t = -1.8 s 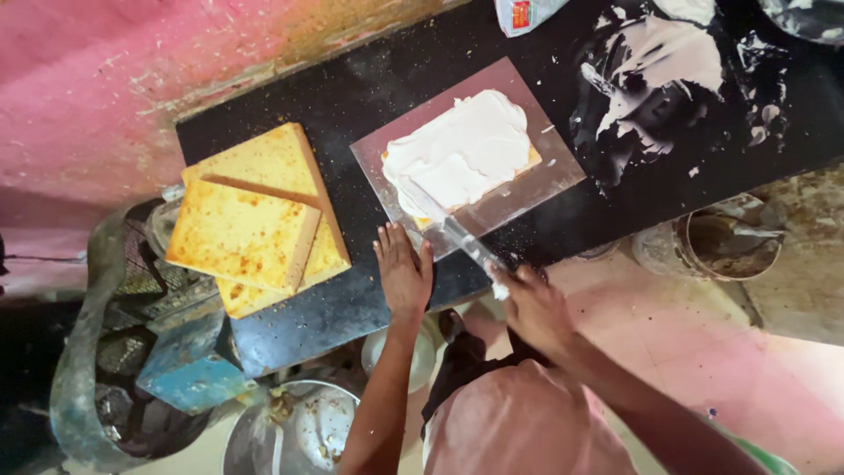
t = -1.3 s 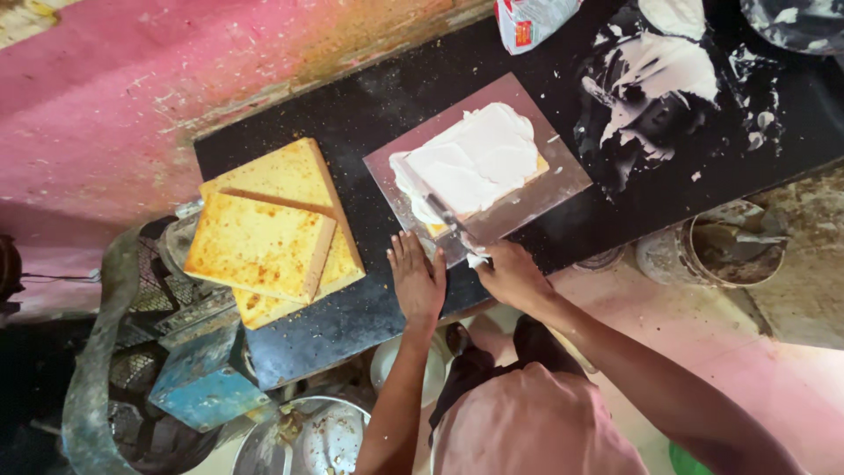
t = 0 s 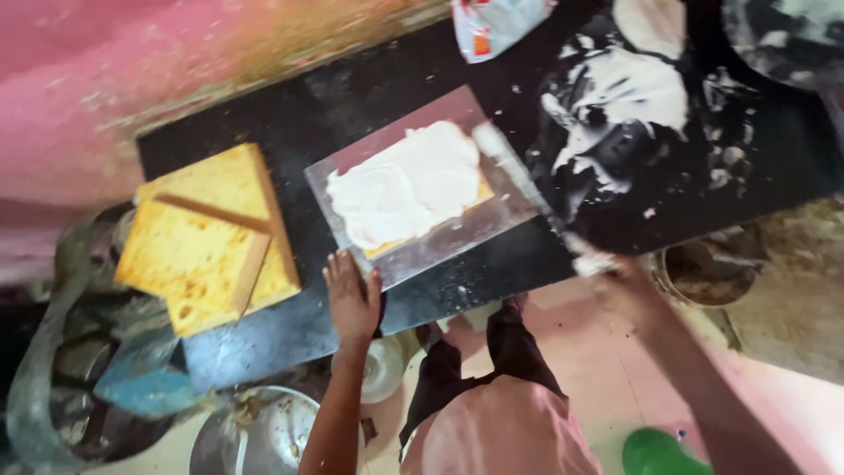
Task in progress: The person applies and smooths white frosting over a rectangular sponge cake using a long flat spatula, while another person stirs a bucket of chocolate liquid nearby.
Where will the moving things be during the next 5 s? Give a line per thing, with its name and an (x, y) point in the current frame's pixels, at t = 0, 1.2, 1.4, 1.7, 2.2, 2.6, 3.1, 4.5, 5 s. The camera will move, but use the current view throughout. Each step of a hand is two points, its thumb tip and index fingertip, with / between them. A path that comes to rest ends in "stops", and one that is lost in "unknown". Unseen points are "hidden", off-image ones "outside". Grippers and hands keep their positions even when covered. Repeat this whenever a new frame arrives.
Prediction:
long flat spatula with wooden handle: (551, 219) (447, 268) (583, 206) (647, 216) (534, 244) (424, 281) (465, 291) (597, 216) (679, 149)
left hand: (374, 274)/(342, 253) (374, 271)/(345, 249) (377, 273)/(348, 251) (379, 271)/(348, 252) (381, 268)/(351, 247) (376, 265)/(346, 244) (378, 268)/(349, 246) (385, 272)/(345, 258) (387, 285)/(346, 275)
right hand: (574, 275)/(565, 265) (476, 305)/(472, 280) (584, 246)/(582, 250) (657, 264)/(652, 257) (554, 291)/(543, 251) (458, 325)/(438, 289) (486, 328)/(481, 310) (617, 249)/(612, 213) (697, 189)/(685, 142)

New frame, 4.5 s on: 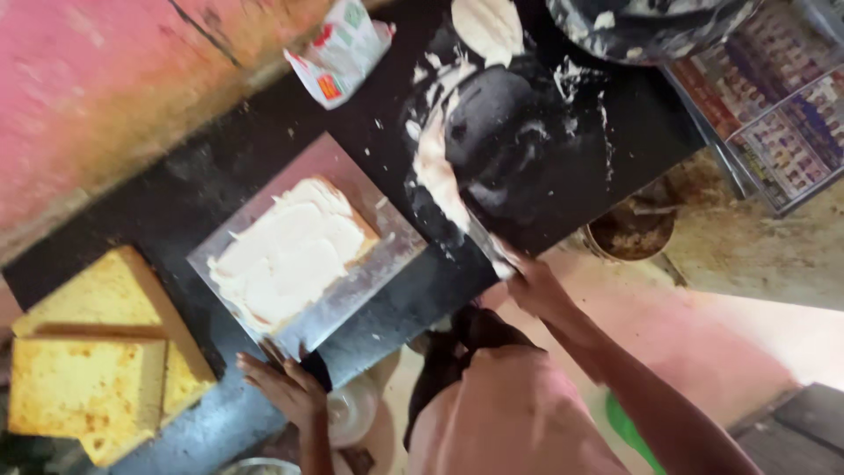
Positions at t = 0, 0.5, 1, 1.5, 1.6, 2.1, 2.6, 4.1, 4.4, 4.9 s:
long flat spatula with wooden handle: (485, 243) (541, 161) (489, 227) (556, 154) (555, 159) (532, 242) (504, 212) (436, 248) (321, 261) (350, 173)
left hand: (287, 362)/(241, 360) (289, 379)/(244, 381) (349, 364)/(300, 375) (373, 350)/(326, 346) (373, 350)/(327, 344) (384, 346)/(350, 335) (450, 295)/(425, 271) (432, 354)/(433, 356) (401, 353)/(411, 356) (446, 278)/(448, 271)
right hand: (511, 271)/(497, 237) (568, 195)/(544, 155) (513, 251)/(496, 214) (593, 194)/(563, 160) (592, 205)/(567, 163) (571, 256)/(544, 227) (545, 227)/(515, 197) outside (596, 158)/(588, 136) (412, 202)/(394, 194)

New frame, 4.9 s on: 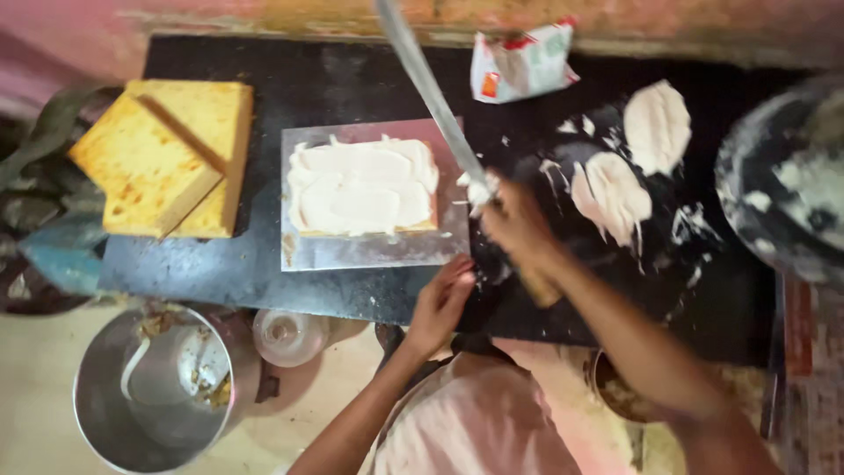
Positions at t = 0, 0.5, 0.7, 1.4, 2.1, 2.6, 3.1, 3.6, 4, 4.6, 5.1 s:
long flat spatula with wooden handle: (455, 139) (443, 93) (465, 109) (620, 305) (627, 268) (635, 272) (634, 277) (606, 263) (577, 254) (548, 208) (581, 218)
silver board with frosted sponge cake: (373, 193) (371, 192) (360, 182) (375, 180) (347, 207) (347, 207) (347, 207) (347, 207) (347, 207) (347, 207) (331, 174)
left hand: (458, 276)/(463, 273) (307, 253)/(322, 245) (293, 222)/(302, 227) (474, 268)/(476, 222) (337, 295)/(307, 263) (380, 276)/(325, 257) (355, 272)/(308, 249) (269, 263)/(255, 261) (268, 308)/(263, 299) (273, 294)/(244, 258) (288, 163)/(275, 128)
right hand: (482, 198)/(474, 182) (472, 116)/(465, 97) (484, 150)/(481, 136) (578, 337)/(575, 322) (590, 316)/(584, 301) (589, 328)/(583, 313) (591, 331)/(585, 317) (573, 315)/(566, 301) (549, 311)/(543, 296) (502, 273)/(501, 262) (515, 288)/(516, 272)

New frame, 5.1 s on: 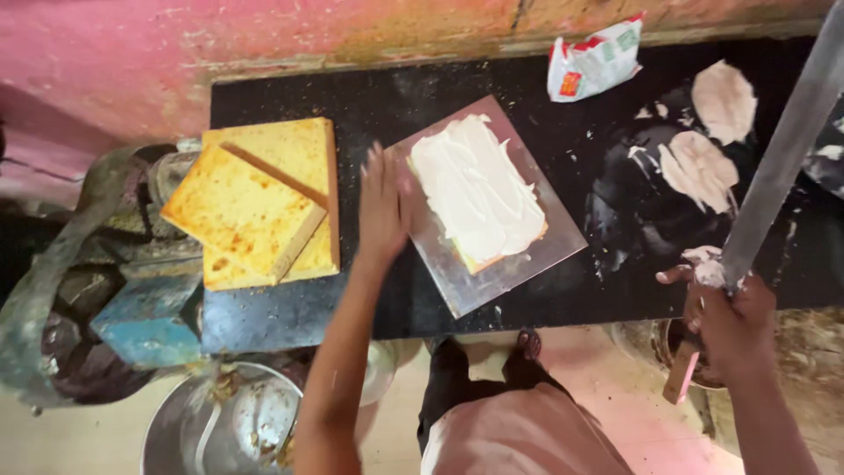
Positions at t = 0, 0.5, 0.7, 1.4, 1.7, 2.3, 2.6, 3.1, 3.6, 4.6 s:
long flat spatula with wooden handle: (765, 198) outside outside (830, 251) (835, 249) (801, 219) (793, 230) (810, 238) (801, 229) (813, 244)
silver board with frosted sponge cake: (480, 201) (485, 191) (490, 201) (511, 214) (509, 209) (509, 209) (509, 209) (509, 209) (509, 209) (483, 198)
left hand: (405, 199)/(389, 167) (417, 191)/(405, 157) (438, 232)/(426, 200) (468, 282)/(464, 257) (464, 278)/(463, 274) (476, 280)/(477, 276) (484, 276)/(482, 277) (454, 396)/(447, 394) (408, 336)/(384, 327) (425, 221)/(419, 194)
right hand: (698, 277)/(692, 262) (774, 298)/(769, 285) (783, 295)/(780, 275) (791, 313)/(776, 298) (786, 313)/(773, 297) (756, 292)/(744, 276) (755, 292)/(740, 278) (771, 295)/(756, 283) (752, 289)/(742, 276) (756, 302)/(747, 288)

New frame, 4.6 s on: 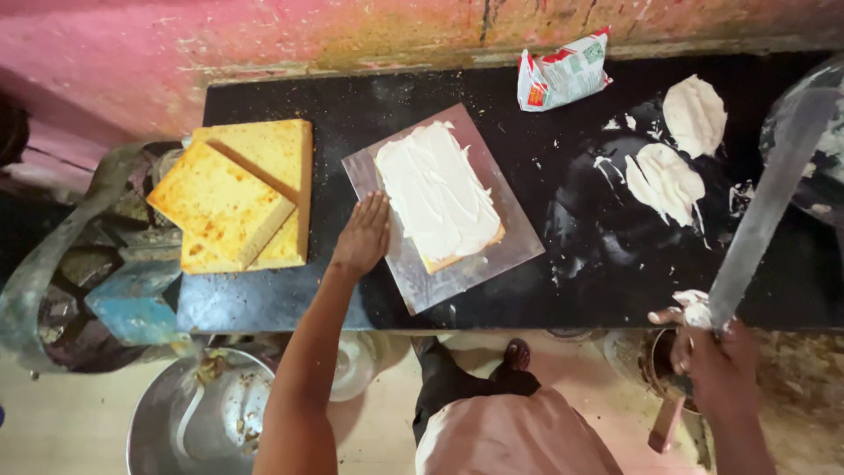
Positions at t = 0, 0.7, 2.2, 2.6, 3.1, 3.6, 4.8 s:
long flat spatula with wooden handle: (741, 261) (742, 281) (748, 259) (750, 263) (630, 281) (613, 227) (647, 235)
silver board with frosted sponge cake: (442, 205) (452, 226) (452, 229) (452, 229) (452, 229) (466, 221) (460, 235)
left hand: (387, 224)/(384, 199) (421, 293)/(408, 264) (516, 370)/(514, 335) (441, 400)/(414, 381) (383, 260)/(352, 243) (361, 225)/(359, 207) (359, 356)/(368, 344)
right hand: (686, 318)/(680, 303) (708, 331)/(693, 322) (708, 327)/(698, 313) (706, 321)/(692, 310) (615, 307)/(602, 297) (592, 258)/(592, 250) (626, 277)/(618, 273)

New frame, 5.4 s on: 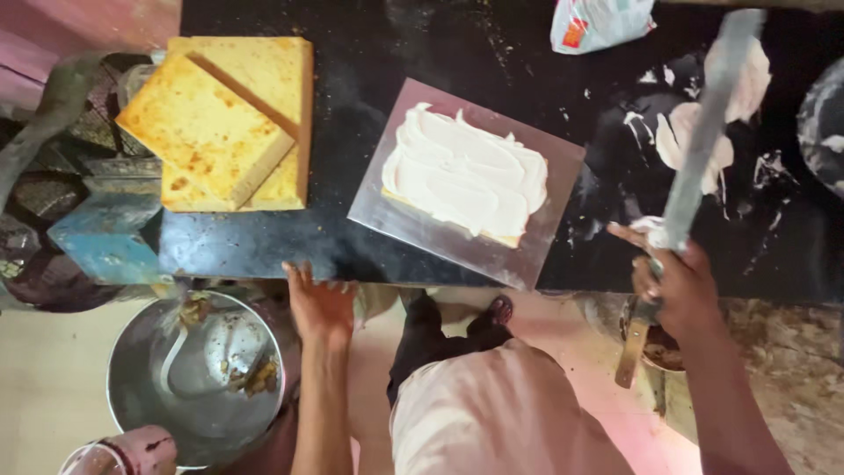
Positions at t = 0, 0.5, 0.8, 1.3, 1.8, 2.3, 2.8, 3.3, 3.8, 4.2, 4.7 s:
long flat spatula with wooden handle: (683, 201) (717, 244) (738, 249) (731, 240) (767, 297) (781, 294) (584, 139) (603, 211) (725, 276) (835, 261) (685, 242)
silver board with frosted sponge cake: (467, 182) (481, 183) (473, 175) (473, 175) (473, 175) (473, 175) (473, 175) (473, 175) (473, 175) (479, 116) (466, 112)
left hand: (279, 269)/(312, 251) (410, 118)/(430, 90) (374, 164)/(395, 134) (399, 225)/(373, 195) (458, 237)/(395, 203) (579, 356)/(582, 349) (395, 262)/(367, 256) (350, 137)/(355, 129) (419, 266)/(408, 258) (412, 184)/(450, 209) (399, 215)/(385, 201)
right hand: (649, 240)/(640, 233) (668, 283)/(660, 276) (679, 288)/(672, 276) (693, 276)/(683, 271) (726, 327)/(719, 319) (739, 331)/(724, 323) (594, 176)/(588, 156) (598, 232)/(593, 213) (697, 283)/(737, 256) (792, 284)/(825, 258) (684, 278)/(688, 253)

